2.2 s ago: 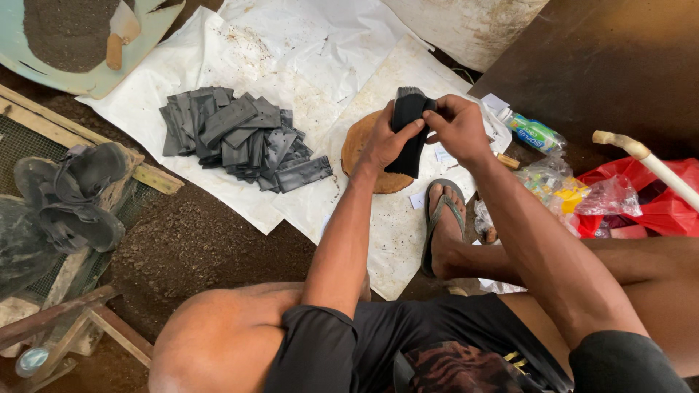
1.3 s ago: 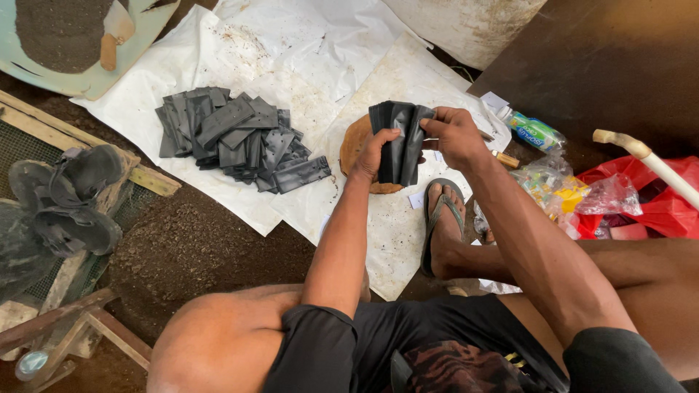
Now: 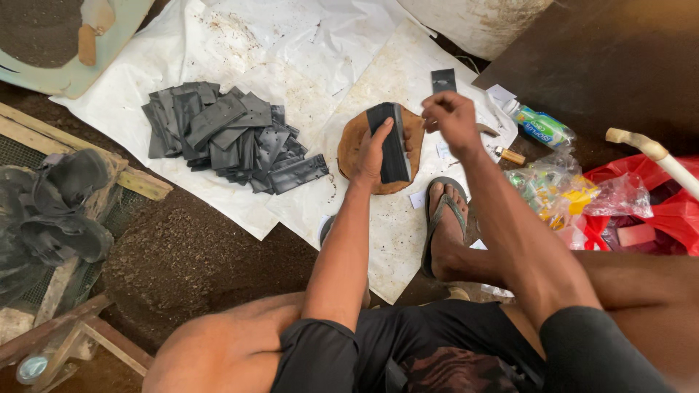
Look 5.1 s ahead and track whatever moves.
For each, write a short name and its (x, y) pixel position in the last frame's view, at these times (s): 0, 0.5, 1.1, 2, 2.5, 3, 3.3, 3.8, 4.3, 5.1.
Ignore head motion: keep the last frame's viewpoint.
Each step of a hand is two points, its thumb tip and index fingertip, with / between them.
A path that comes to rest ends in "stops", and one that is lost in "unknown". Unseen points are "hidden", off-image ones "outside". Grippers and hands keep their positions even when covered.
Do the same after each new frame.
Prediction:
stack of black plastic bags: (390, 142) (401, 130) (403, 129) (398, 133) (399, 133) (399, 136) (395, 141) (379, 148) (372, 146) (388, 139)
black plastic bag: hidden hidden hidden hidden hidden hidden hidden (416, 148) (468, 122) (440, 96)
left hand: (389, 120)/(400, 123) (399, 111)/(402, 104) (404, 111)/(405, 102) (405, 116)/(409, 114) (410, 115)/(408, 108) (415, 123)/(408, 113) (408, 129)/(410, 123) (382, 127)/(393, 127) (365, 119)/(383, 131) (384, 115)/(393, 113)
right hand: (423, 104)/(423, 102) (411, 119)/(414, 114) (417, 117)/(418, 116) (415, 118)/(415, 120) (415, 117)/(415, 121) (421, 113)/(419, 119) (417, 115)/(415, 123) (436, 117)/(435, 124) (492, 85)/(485, 86) (397, 124)/(401, 122)

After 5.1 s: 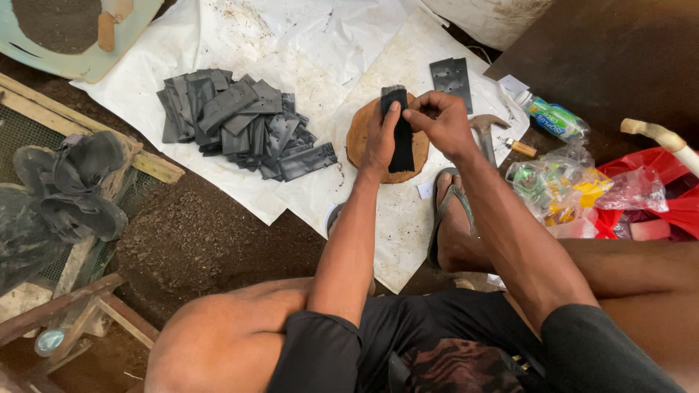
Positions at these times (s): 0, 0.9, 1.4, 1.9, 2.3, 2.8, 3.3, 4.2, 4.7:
stack of black plastic bags: (398, 129) (398, 128) (396, 130) (394, 132) (376, 134) (387, 132) (391, 129) stops
black plastic bag: hidden hidden hidden hidden (435, 118) (451, 88) stops
left hand: (394, 104)/(403, 103) (406, 108)/(409, 106) (408, 114)/(412, 111) (402, 117)/(407, 115) (377, 119)/(385, 113) (376, 104)/(400, 124) (379, 101)/(397, 103) (392, 105)/(399, 107) (400, 111)/(405, 114)
right hand: (406, 113)/(411, 111) (415, 110)/(418, 111) (413, 113)/(415, 114) (411, 110)/(413, 117) (450, 96)/(450, 102) (475, 55)/(481, 47) (398, 119)/(403, 113) (401, 113)/(403, 114) (407, 102)/(412, 112)

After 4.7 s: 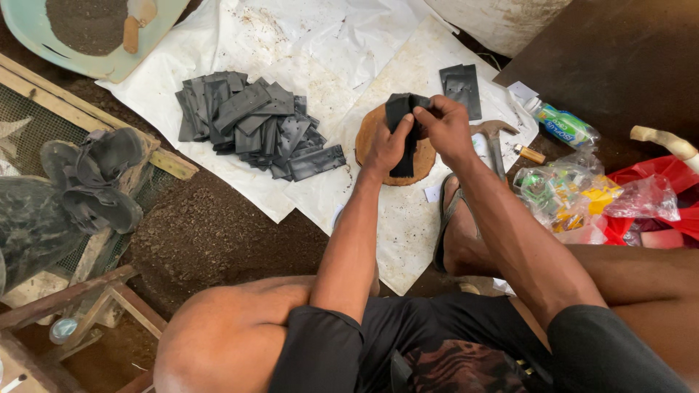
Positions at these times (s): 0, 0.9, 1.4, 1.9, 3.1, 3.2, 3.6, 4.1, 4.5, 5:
stack of black plastic bags: (401, 134) (387, 136) (396, 136) (398, 135) (400, 136) (396, 138) (380, 138) (392, 133) stops
black plastic bag: (419, 118) (467, 102) (460, 100) (460, 100) (460, 100) (460, 100) hidden hidden hidden hidden
black plastic bag: hidden hidden hidden hidden (415, 123) (413, 133) (448, 122) (463, 98) stops
left hand: (409, 116)/(414, 119) (369, 111)/(398, 107) (381, 109)/(404, 115) (385, 110)/(407, 113) (412, 122)/(416, 123) (408, 124)/(413, 123) (382, 123)/(396, 116) (372, 107)/(399, 103) (375, 108)/(406, 112) (376, 108)/(406, 109)
right hand: (416, 108)/(421, 118) (489, 64)/(503, 52) (403, 125)/(406, 125) (408, 124)/(409, 124) (413, 113)/(416, 125) (415, 115)/(415, 125) (459, 98)/(451, 103) (413, 114)/(417, 112) (401, 125)/(404, 123) (406, 123)/(407, 122)

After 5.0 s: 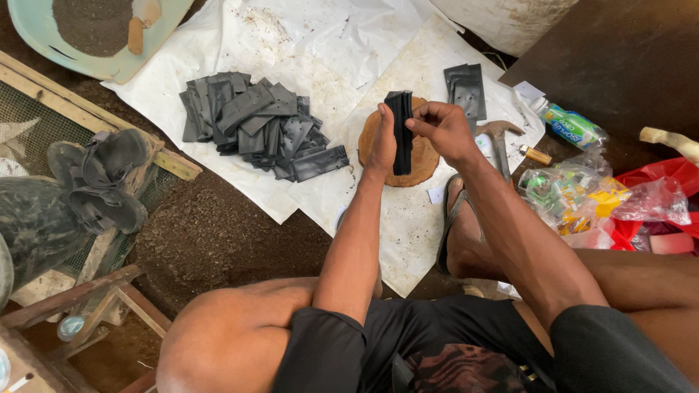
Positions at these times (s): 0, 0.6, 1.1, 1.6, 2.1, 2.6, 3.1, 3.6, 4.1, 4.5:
stack of black plastic bags: (401, 132) (400, 131) (387, 134) (388, 135) (398, 134) (402, 132) (403, 131) (402, 131) (402, 130) (395, 130)
black plastic bag: hidden hidden (417, 132) (472, 97) (465, 103) stops
left hand: (379, 108)/(409, 109) (399, 109)/(411, 116) (383, 114)/(401, 113) (366, 106)/(403, 107) (377, 109)/(408, 105) (398, 107)/(411, 111) (399, 105)/(413, 114) (395, 106)/(412, 117) (397, 107)/(412, 120) (386, 108)/(398, 109)
right hand: (409, 123)/(411, 122) (412, 119)/(414, 123) (426, 110)/(421, 113) (493, 61)/(508, 50) (404, 125)/(409, 123) (409, 122)/(414, 125) (410, 120)/(415, 125) (410, 120)/(413, 124) (411, 116)/(412, 122) (419, 111)/(418, 119)

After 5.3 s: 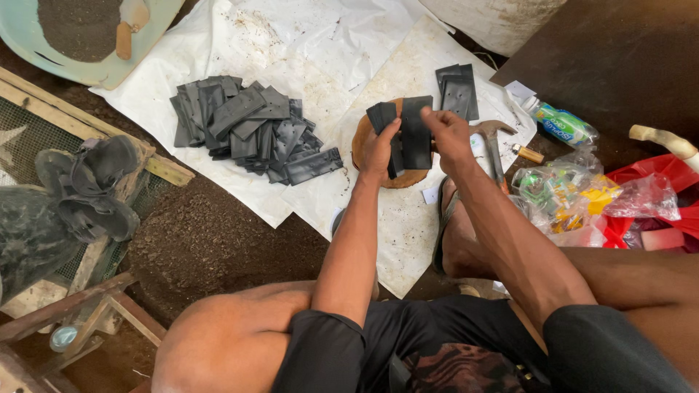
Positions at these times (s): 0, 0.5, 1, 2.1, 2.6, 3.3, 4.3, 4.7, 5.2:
stack of black plastic bags: (387, 138) (383, 136) (395, 136) (397, 133) (403, 136) (386, 134) (399, 130) stops
black plastic bag: (416, 133) (465, 99) (463, 101) (463, 101) (463, 101) hidden hidden hidden hidden
black plastic bag: hidden hidden hidden hidden (412, 120) (472, 102) (464, 102) stops
left hand: (397, 119)/(401, 115) (358, 109)/(395, 107) (388, 108)/(410, 120) (390, 110)/(411, 113) (401, 115)/(411, 115) (374, 111)/(398, 108) (389, 107)/(413, 113) (394, 106)/(416, 116) (405, 109)/(422, 105)
right hand: (427, 112)/(426, 119) (473, 83)/(485, 72) (399, 129)/(406, 124) (399, 130)/(407, 126) (411, 127)/(410, 130) (483, 90)/(494, 71) (404, 116)/(409, 119) (408, 113)/(409, 117) (409, 110)/(411, 117)

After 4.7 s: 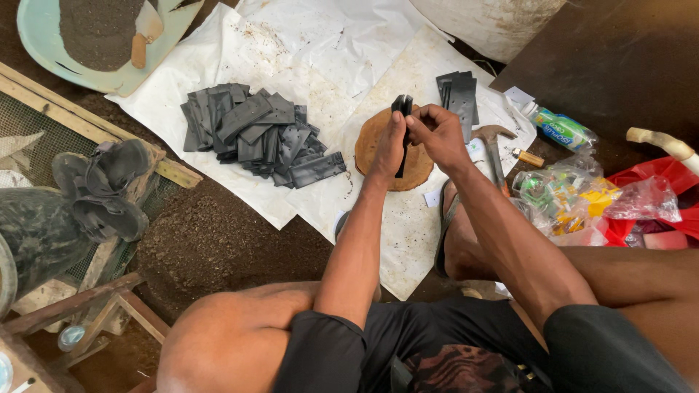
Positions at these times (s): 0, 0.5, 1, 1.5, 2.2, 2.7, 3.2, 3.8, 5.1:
stack of black plastic bags: (402, 134) (403, 134) (403, 134) (400, 136) (374, 151) (397, 142) (418, 66) (401, 134) (400, 146)
black plastic bag: hidden hidden hidden (415, 130) (464, 121) stops
left hand: (394, 112)/(416, 122) (405, 115)/(422, 111) (395, 111)/(417, 117) (400, 116)/(418, 118) (384, 140)/(401, 128) (408, 144)/(420, 141) (391, 85)/(390, 74) (376, 141)/(375, 134) (380, 156)/(379, 137)
right hand: (407, 119)/(409, 122) (409, 116)/(411, 122) (410, 115)/(411, 122) (413, 118)/(418, 126) (473, 93)/(482, 88) (414, 128)/(407, 118) (467, 51)/(471, 51) (421, 135)/(419, 131) (428, 148)/(428, 118)

